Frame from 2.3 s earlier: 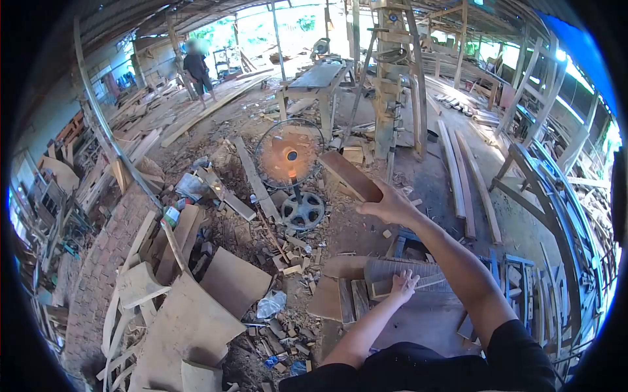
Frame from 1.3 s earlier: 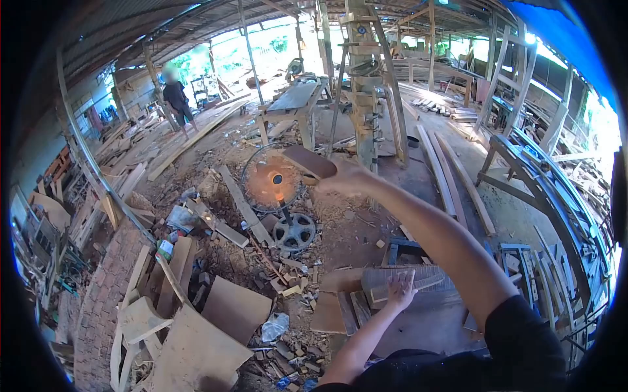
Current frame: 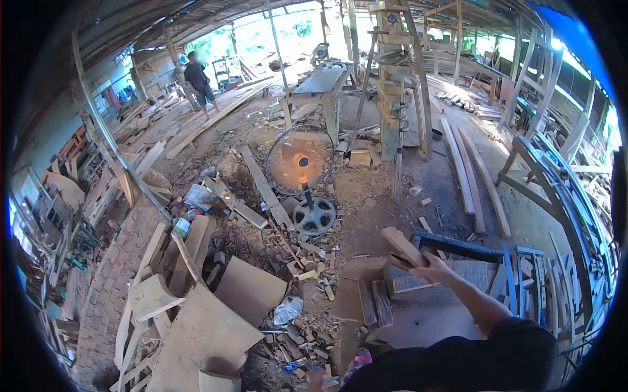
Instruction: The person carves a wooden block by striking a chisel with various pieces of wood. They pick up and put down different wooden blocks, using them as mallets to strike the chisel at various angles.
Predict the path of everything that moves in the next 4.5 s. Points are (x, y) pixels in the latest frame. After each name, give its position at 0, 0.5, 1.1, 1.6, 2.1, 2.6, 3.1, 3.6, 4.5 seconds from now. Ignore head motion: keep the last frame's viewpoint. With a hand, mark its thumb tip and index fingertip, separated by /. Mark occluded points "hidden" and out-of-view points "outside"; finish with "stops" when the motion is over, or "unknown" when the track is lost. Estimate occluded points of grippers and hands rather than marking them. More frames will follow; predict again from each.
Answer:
rectangular wooden mallet block: (404, 247) (448, 270) (457, 279) (458, 280) (458, 279) (457, 280) (455, 281) (454, 281) (432, 284)
wooden-handled chisel: (403, 263) (442, 289) (448, 296) (449, 297) (449, 297) (448, 298) (447, 299) (446, 299) (423, 301)
left hand: (325, 364)/(322, 363) (332, 359)/(333, 359) (330, 364)/(331, 364) (331, 361)/(332, 362) (333, 363)/(335, 363) (335, 362)/(336, 362) (333, 363)/(335, 362) (333, 362)/(335, 361) (395, 318)/(394, 323)
right hand: (412, 271)/(417, 261) (442, 294)/(449, 291) (447, 301)/(455, 300) (448, 300)/(456, 298) (448, 300)/(455, 299) (448, 300)/(455, 298) (445, 302)/(454, 299) (445, 303)/(454, 298) (432, 315)/(438, 304)

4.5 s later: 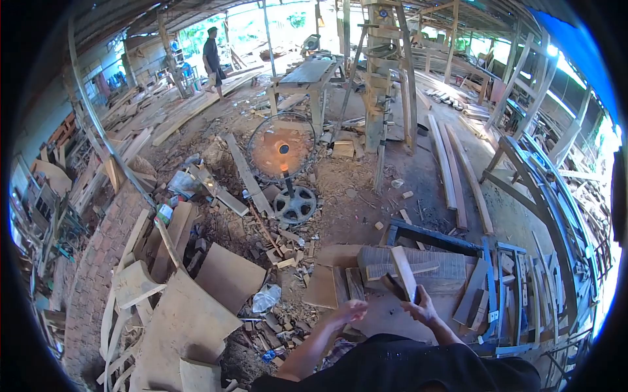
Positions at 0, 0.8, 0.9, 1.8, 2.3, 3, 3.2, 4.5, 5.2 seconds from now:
rectangular wooden mallet block: (404, 272) (404, 286) (403, 286) (395, 289) (392, 293) (388, 295) (389, 297) stops
wooden-handled chisel: (395, 289) (392, 304) (391, 304) (389, 305) (386, 308) (383, 311) stops
left hand: (367, 306)/(366, 310) (399, 302)/(398, 303) (398, 301)/(396, 303) (391, 301)/(390, 306) (388, 305)/(386, 309) (387, 308)/(384, 314) stops
right hand: (404, 304)/(411, 293) (411, 315)/(413, 302) (411, 315)/(412, 303) (406, 316)/(405, 302) (404, 318)/(403, 306) (401, 321)/(402, 308) stops

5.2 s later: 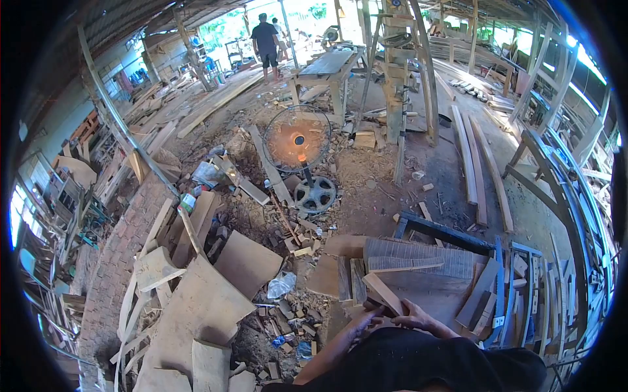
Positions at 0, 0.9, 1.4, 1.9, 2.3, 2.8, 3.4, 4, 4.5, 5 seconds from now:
rectangular wooden mallet block: (384, 294) (383, 296) (384, 295) (387, 294) (388, 294) (408, 281) (467, 289) (476, 293) (492, 234) (497, 215)
wooden-handled chisel: (379, 309) (378, 310) (378, 311) (380, 310) (380, 310) (357, 292) (414, 243) (423, 242) stops
left hand: (382, 306)/(380, 309) (382, 308)/(381, 311) (382, 307)/(381, 311) (383, 309)/(382, 311) (383, 305)/(384, 306) (359, 278)/(357, 277) (425, 232)/(419, 240) (432, 228)/(428, 240) stops
right hand: (393, 321)/(396, 307) (393, 321)/(396, 307) (393, 322)/(396, 309) (395, 322)/(398, 309) (395, 321)/(398, 308) (408, 309)/(416, 299) (461, 309)/(465, 306) (473, 314)/(475, 307) (488, 273)/(494, 257) (487, 256)/(498, 244)

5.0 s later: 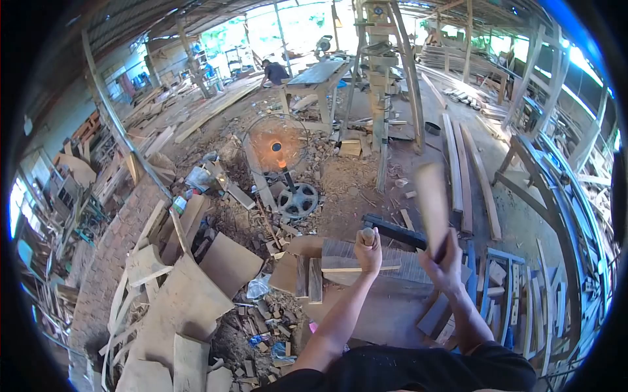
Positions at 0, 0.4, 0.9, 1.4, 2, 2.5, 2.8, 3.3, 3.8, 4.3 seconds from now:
rectangular wooden mallet block: (434, 211) (461, 207) (433, 234) (424, 254) (410, 248) (453, 246) (453, 251) (449, 243) (447, 201) (426, 215)
wooden-handled chisel: (367, 241) (377, 241) (388, 241) (386, 242) (389, 253) (393, 257) (388, 253) (385, 250) (385, 243) (383, 242)
left hand: (376, 229)/(370, 242) (384, 230)/(376, 242) (394, 237)/(386, 242) (397, 232)/(387, 240) (400, 248)/(393, 247) (405, 249)/(396, 251) (400, 246)/(391, 248) (396, 244)/(388, 244) (395, 238)/(388, 239) (393, 236)/(385, 239)
right hand: (422, 255)/(437, 243) (433, 247)/(444, 239) (420, 263)/(431, 251) (416, 287)/(422, 275) (427, 270)/(436, 251) (435, 277)/(444, 265) (436, 282)/(445, 271) (436, 278)/(446, 260) (423, 251)/(436, 232) (423, 250)/(434, 236)

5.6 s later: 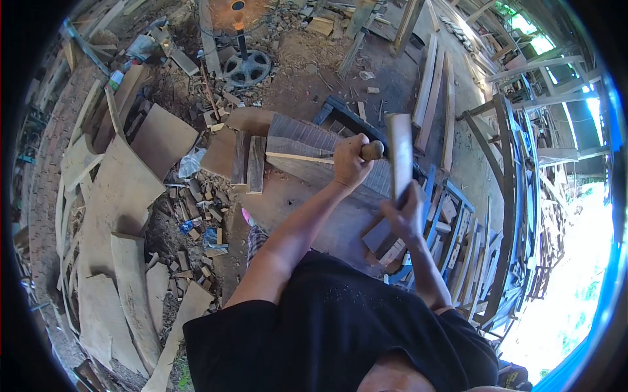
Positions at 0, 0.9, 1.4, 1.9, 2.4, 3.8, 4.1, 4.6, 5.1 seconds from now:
rectangular wooden mallet block: (400, 159) (449, 167) (436, 174) (436, 147) (518, 215) (487, 221) (521, 225) (443, 195) (396, 222)
wooden-handled chisel: (361, 152) (367, 165) (358, 158) (363, 154) (356, 150) (356, 152) (357, 153) (313, 122) (307, 154)
left hand: (372, 149)/(365, 148) (375, 160)/(373, 156) (371, 154)/(365, 151) (374, 150)/(367, 152) (368, 145)/(360, 146) (370, 145)/(362, 146) (372, 147)/(363, 150) (331, 122)/(322, 128) (315, 164)/(311, 149)
right hand: (404, 196)/(419, 183) (416, 199)/(425, 186) (407, 209)/(417, 193) (409, 191)/(422, 178) (434, 195)/(444, 180) (426, 203)/(448, 185) (441, 202)/(461, 181) (418, 225)/(425, 208) (386, 251)/(391, 243)

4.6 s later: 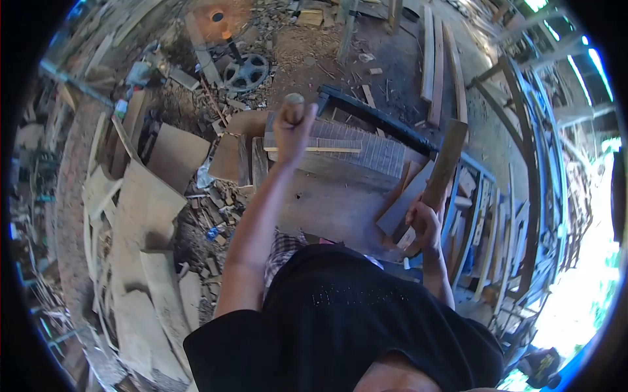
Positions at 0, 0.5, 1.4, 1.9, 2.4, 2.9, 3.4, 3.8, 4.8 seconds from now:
rectangular wooden mallet block: (444, 167) (404, 202) (369, 175) (375, 177) (392, 182) (382, 159) (408, 87) (508, 145) (354, 170)
wooden-handled chisel: (293, 114) (302, 147) (300, 132) (284, 115) (301, 113) (304, 112) (328, 115) (327, 121) (276, 112)
thin pale-edged wooden workpiece: (314, 146) (312, 148) (320, 132) (319, 145) stops
left hand: (311, 111)/(305, 118) (312, 154)/(306, 140) (309, 136)/(315, 127) (308, 120)/(302, 117) (316, 97)/(310, 108) (321, 99)/(315, 113) (338, 110)/(329, 113) (337, 114)/(329, 115) (289, 92)/(286, 105)
right hand: (421, 204)/(428, 184) (396, 235)/(402, 225) (353, 204)/(365, 202) (357, 205)/(370, 200) (372, 210)/(385, 201) (366, 193)/(385, 180) (380, 152)/(398, 127) (407, 138)/(430, 117) (352, 200)/(368, 188)

